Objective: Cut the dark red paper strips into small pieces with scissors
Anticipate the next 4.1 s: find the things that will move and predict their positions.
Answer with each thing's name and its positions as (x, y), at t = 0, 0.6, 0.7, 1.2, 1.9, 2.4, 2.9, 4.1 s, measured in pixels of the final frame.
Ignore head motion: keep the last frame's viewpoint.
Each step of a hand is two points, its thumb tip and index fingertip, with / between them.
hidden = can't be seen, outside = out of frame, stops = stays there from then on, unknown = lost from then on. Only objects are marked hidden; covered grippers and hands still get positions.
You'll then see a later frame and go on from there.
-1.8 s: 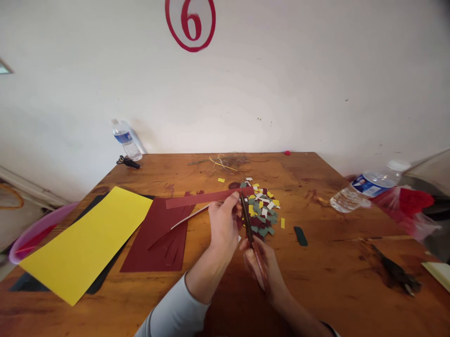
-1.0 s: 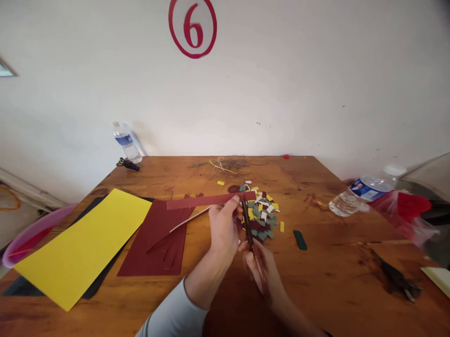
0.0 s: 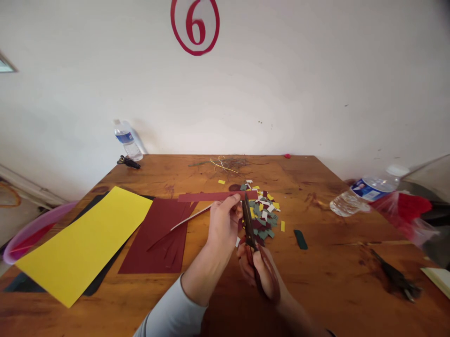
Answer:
right hand: (255, 247)/(236, 259) (253, 248)/(240, 258) (250, 247)/(241, 255) (242, 242)/(243, 252) (240, 244)/(242, 252) (238, 243)/(243, 252) unknown

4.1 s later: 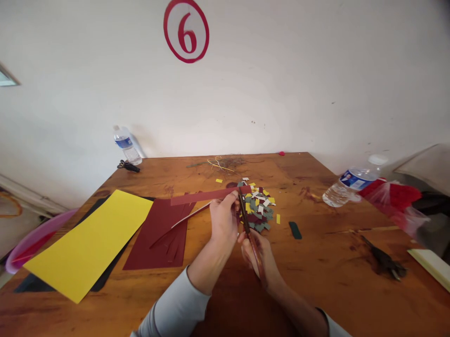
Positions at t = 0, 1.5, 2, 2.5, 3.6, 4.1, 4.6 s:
dark red paper strip: (210, 195) (212, 195) (212, 195) (212, 195) (215, 196) (220, 195) (220, 196)
left hand: (240, 192)/(237, 203) (241, 193)/(235, 205) (240, 191)/(236, 200) (240, 192)/(235, 200) (242, 192)/(237, 202) (237, 192)/(229, 199) (234, 193)/(228, 196)

